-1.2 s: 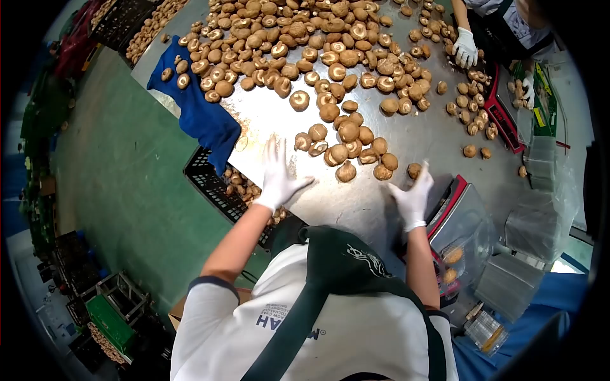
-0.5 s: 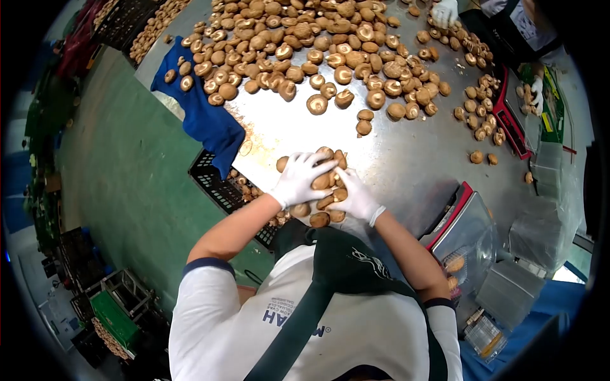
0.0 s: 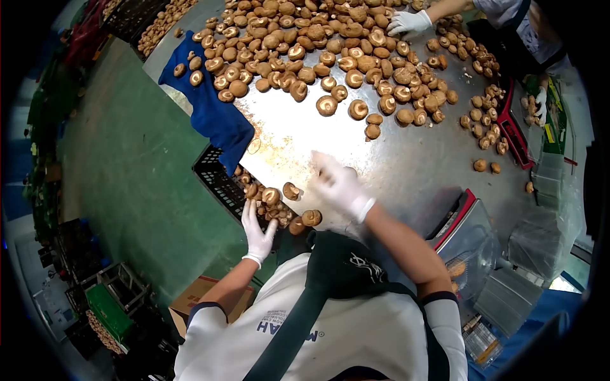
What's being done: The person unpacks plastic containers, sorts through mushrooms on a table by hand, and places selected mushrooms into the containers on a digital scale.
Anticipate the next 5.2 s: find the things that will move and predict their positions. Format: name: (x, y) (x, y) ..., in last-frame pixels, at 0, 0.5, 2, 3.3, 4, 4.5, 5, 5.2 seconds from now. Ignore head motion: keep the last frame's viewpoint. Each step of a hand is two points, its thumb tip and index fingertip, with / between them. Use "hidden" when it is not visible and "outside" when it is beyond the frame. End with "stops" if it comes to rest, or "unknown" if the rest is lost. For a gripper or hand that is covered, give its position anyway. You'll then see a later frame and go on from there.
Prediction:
large brown mushroom: (358, 110) (351, 155) hidden hidden hidden hidden hidden hidden
brown mushroom: hidden hidden (369, 172) (341, 197) hidden hidden hidden hidden
handful of brown mushrooms: hidden hidden (352, 144) (339, 154) (336, 151) (273, 208) hidden hidden
left hand: (277, 221)/(256, 200) (345, 195)/(343, 159) (364, 141)/(366, 129) (331, 221)/(343, 205) (330, 176)/(321, 135) (274, 215)/(269, 183) (274, 76)/(259, 53) (257, 36)/(237, 23)
right hand: (319, 184)/(322, 153) (356, 119)/(352, 96) (367, 179)/(368, 164) (357, 204)/(361, 181) (347, 157)/(356, 131) (280, 213)/(277, 192) (401, 111)/(401, 95) (409, 99)/(413, 88)

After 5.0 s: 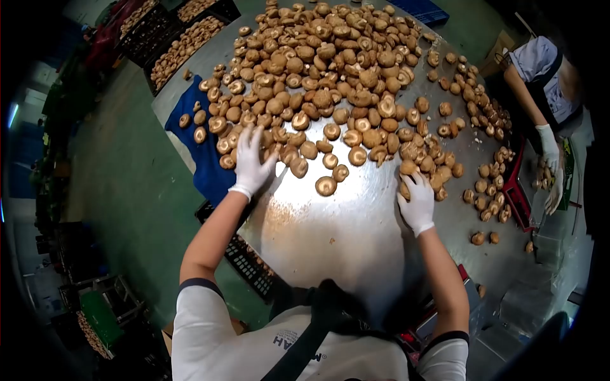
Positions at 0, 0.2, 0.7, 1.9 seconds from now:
heap of brown mushrooms: (329, 59) (329, 59) (326, 46) (436, 165)
left hand: (274, 153)/(259, 127) (261, 100)/(241, 83) (260, 49)/(243, 51) (450, 114)/(443, 96)
right hand: (401, 194)/(404, 177) (411, 183)/(417, 171) (407, 53)/(409, 60) (454, 126)/(451, 123)

